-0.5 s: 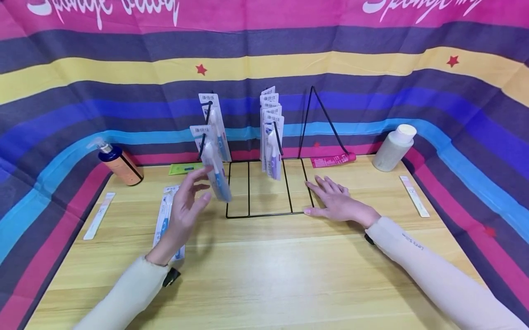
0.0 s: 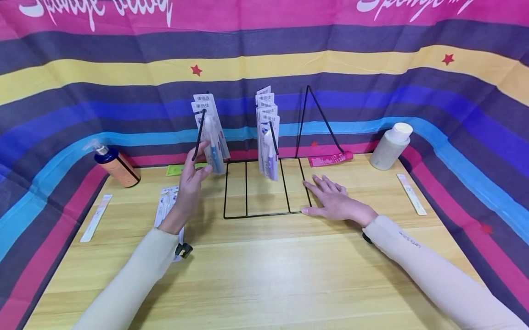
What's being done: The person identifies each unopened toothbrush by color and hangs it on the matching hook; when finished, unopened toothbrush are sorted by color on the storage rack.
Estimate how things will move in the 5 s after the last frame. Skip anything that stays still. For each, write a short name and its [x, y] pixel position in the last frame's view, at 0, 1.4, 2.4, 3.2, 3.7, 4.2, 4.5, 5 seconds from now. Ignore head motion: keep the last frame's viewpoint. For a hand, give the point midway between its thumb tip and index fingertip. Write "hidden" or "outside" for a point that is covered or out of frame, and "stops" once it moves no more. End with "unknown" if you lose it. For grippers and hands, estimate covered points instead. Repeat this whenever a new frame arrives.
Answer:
blue toothbrush in blister pack: [163, 212] [162, 226] [158, 210] [177, 193] [198, 192] [200, 169] [202, 153] [207, 142]
left hand: [205, 152] [156, 217] [148, 213] [171, 211] [190, 212] [192, 189] [196, 169] [200, 159]

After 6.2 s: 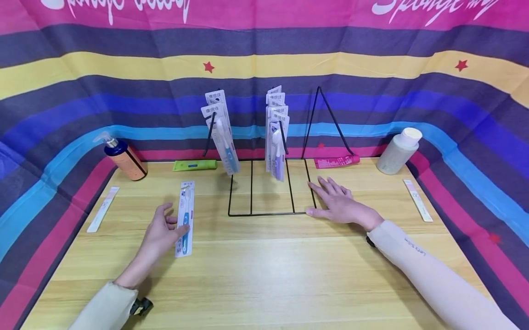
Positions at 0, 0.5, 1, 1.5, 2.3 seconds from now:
blue toothbrush in blister pack: [185, 219] [188, 220] [187, 207] [180, 184] [209, 187]
left hand: [175, 216] [181, 220] [177, 212] [173, 202] [199, 208]

